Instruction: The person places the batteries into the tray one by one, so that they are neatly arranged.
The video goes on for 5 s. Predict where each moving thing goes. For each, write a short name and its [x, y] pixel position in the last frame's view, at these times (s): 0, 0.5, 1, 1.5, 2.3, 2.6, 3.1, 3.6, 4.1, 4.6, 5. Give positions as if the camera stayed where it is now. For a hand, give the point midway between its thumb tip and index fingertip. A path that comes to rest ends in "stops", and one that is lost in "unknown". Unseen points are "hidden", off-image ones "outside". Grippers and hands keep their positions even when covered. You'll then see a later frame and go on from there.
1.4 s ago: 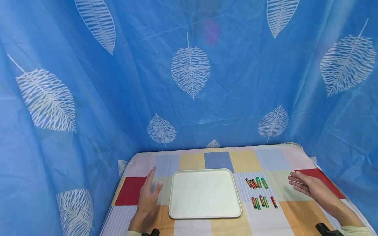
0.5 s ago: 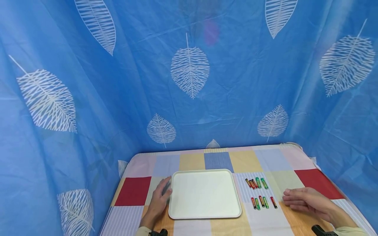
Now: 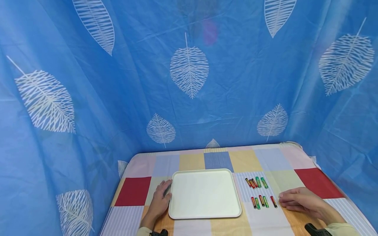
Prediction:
red and black battery: [274, 202] [274, 202] [273, 202] [274, 202] [274, 192] [272, 191] [259, 186] [236, 182] [216, 184] [200, 184] [188, 188]
right hand: [281, 198] [277, 200] [275, 203] [276, 203] [275, 194] [274, 191] [260, 186] [237, 181] [216, 184] [200, 186] [188, 190]

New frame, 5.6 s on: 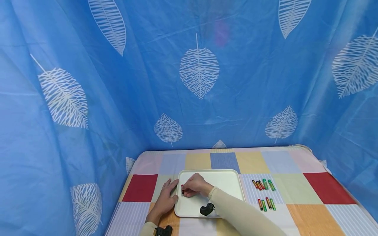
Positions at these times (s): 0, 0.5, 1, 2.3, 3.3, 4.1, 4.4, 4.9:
right hand: [183, 191] [181, 189] [182, 189] [227, 185] [283, 194] [281, 201] [278, 202] [274, 204]

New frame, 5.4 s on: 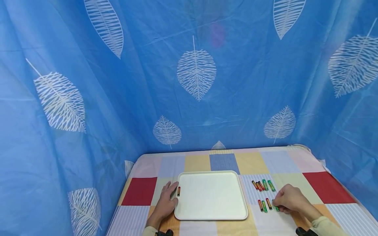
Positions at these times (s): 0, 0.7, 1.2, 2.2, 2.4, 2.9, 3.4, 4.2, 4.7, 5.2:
green battery: [276, 206] [277, 198] [266, 190] [224, 184] [217, 184] [202, 187] [190, 189] [183, 190] stops
right hand: [276, 206] [277, 198] [267, 189] [225, 183] [218, 184] [202, 187] [191, 189] [183, 191] [184, 191] [189, 189]

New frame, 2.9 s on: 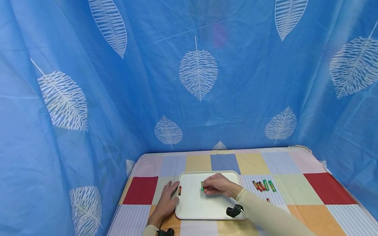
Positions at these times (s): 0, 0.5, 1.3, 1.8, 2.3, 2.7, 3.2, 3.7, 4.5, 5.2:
green battery: [203, 187] [191, 189] [184, 190] stops
right hand: [203, 187] [192, 189] [184, 191] [185, 191] [190, 189] [202, 189] [227, 188] [251, 190] [282, 196] [275, 202]

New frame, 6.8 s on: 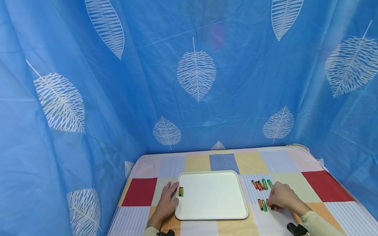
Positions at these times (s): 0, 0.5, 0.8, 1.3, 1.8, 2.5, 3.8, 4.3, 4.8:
red and black battery: [270, 205] [272, 200] [270, 194] [251, 189] [230, 189] [205, 191] [186, 191] stops
right hand: [271, 205] [273, 201] [271, 194] [251, 189] [231, 189] [205, 193] [186, 192] [187, 192] [191, 192]

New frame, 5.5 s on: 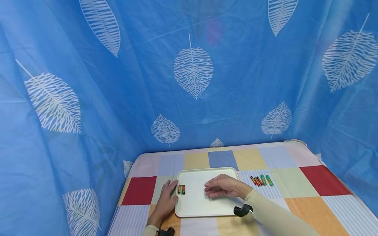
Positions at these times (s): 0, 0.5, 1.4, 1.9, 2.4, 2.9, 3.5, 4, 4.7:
green battery: [263, 202] [263, 202] [263, 202] [263, 202] [263, 202] [263, 202] [264, 203] [267, 201] [261, 186]
right hand: [207, 188] [224, 187] [261, 188] [271, 193] [267, 199] [265, 200] [265, 202] [268, 199] [263, 185]

